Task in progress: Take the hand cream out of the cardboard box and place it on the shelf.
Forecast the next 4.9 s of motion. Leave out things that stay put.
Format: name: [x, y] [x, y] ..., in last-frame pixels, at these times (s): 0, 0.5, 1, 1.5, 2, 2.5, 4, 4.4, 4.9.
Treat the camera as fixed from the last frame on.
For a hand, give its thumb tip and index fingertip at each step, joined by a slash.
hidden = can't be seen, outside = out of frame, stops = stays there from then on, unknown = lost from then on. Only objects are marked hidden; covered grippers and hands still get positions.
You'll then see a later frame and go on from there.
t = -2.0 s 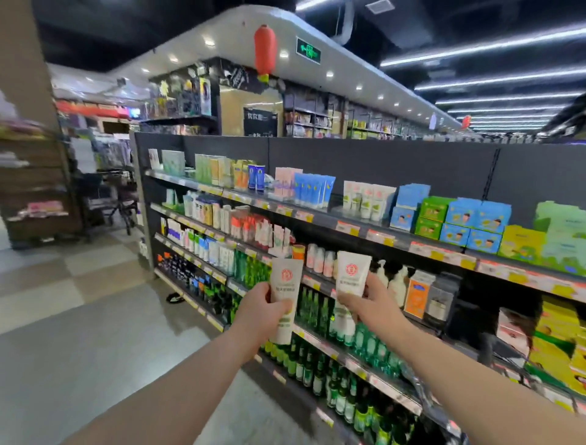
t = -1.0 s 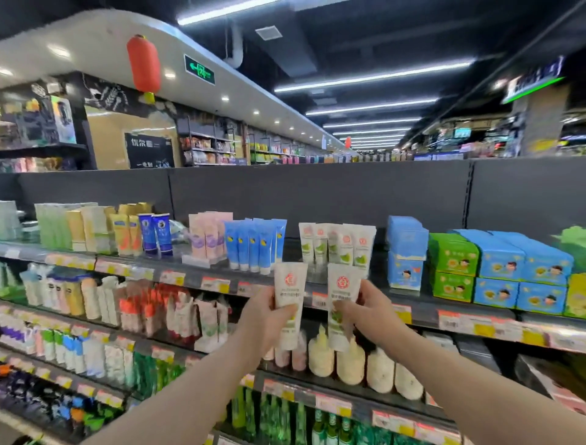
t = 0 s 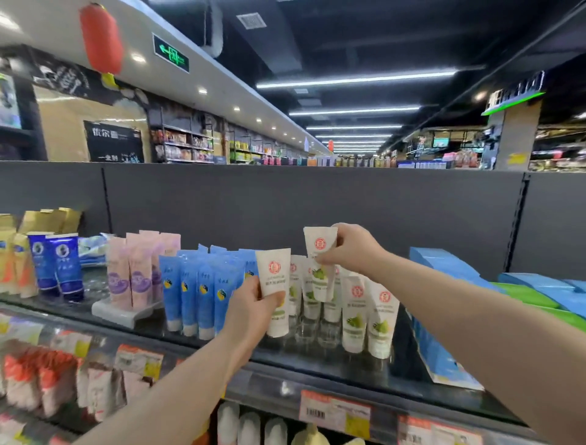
white hand cream tube: [275, 291] [288, 283] [295, 283] [295, 287] [321, 297] [323, 301] [320, 307] stops
white hand cream tube: [320, 263] [328, 290] [329, 294] [330, 298] hidden hidden hidden hidden hidden
left hand: [280, 291]/[280, 280] [294, 284]/[295, 274] [301, 284]/[301, 272] [302, 289]/[300, 275] [330, 303]/[332, 290] [321, 335]/[316, 310] [315, 344]/[316, 321] [310, 315]/[312, 298] [322, 378]/[333, 334]
right hand: [316, 259]/[323, 247] [322, 277]/[326, 268] [328, 271]/[334, 269] [330, 276]/[333, 269] [321, 279]/[324, 273] [323, 279]/[324, 274] [326, 286]/[335, 281] [339, 280]/[351, 257] [406, 404]/[425, 330]

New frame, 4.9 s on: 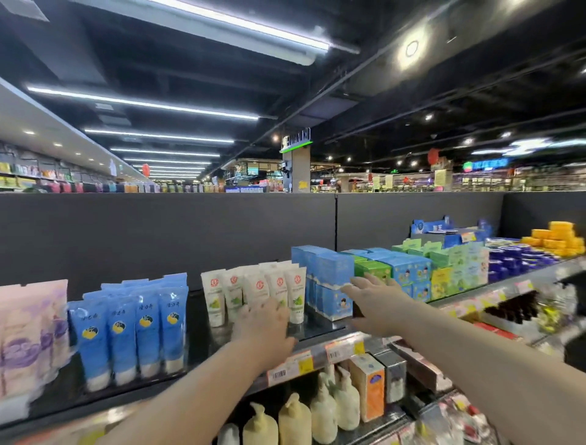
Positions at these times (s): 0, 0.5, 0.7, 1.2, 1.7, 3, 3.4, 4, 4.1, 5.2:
left hand: [295, 334]/[287, 308] outside outside unknown
right hand: [344, 320]/[338, 281] outside unknown

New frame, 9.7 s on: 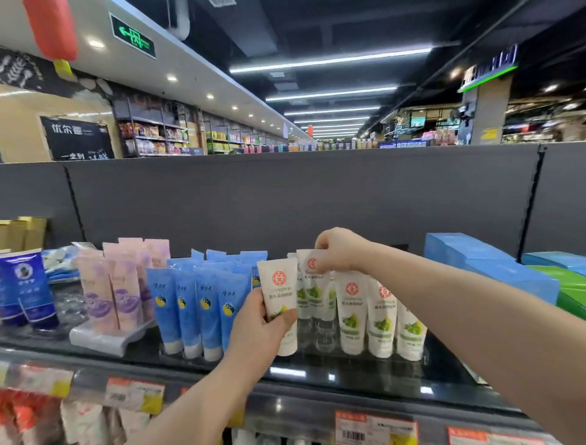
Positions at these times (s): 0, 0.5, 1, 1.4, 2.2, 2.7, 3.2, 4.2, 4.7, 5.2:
white hand cream tube: [280, 306] [278, 307] [285, 306] [285, 302] [320, 306] [321, 309] [328, 314] [294, 377] hidden hidden
white hand cream tube: [315, 285] [321, 295] [323, 300] [324, 301] hidden hidden hidden hidden hidden hidden
left hand: [295, 307]/[289, 291] [297, 311]/[288, 293] [303, 310]/[296, 293] [304, 307]/[295, 289] [328, 314]/[327, 292] [327, 321]/[325, 307] [327, 316]/[324, 300] outside unknown
right hand: [313, 268]/[315, 260] [323, 278]/[322, 269] [327, 283]/[324, 269] [316, 272]/[318, 263] [315, 280]/[312, 270] [316, 287]/[320, 280] [323, 278]/[324, 278] outside unknown

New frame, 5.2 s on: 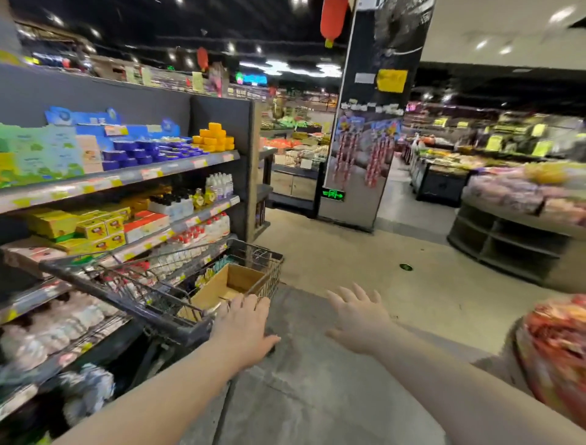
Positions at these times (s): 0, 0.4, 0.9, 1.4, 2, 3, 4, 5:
white hand cream tube: hidden [217, 311] [217, 311] [217, 311] [217, 311] [217, 311] [219, 305] [199, 253]
white hand cream tube: hidden [224, 317] [224, 317] [224, 317] [224, 317] [224, 317] [229, 298] [193, 245]
left hand: [282, 329]/[267, 290] [318, 309]/[306, 282] [301, 265]/[293, 250] [279, 249]/[265, 242] [239, 263]/[221, 263] [224, 312]/[211, 320] [220, 303]/[215, 308] [204, 251]/[198, 254]
right hand: [321, 324]/[326, 285] [347, 307]/[351, 280] [329, 263]/[333, 247] [303, 240]/[300, 228] [256, 252]/[247, 247] [229, 304]/[227, 303] [227, 293]/[224, 294] [205, 239]/[193, 239]

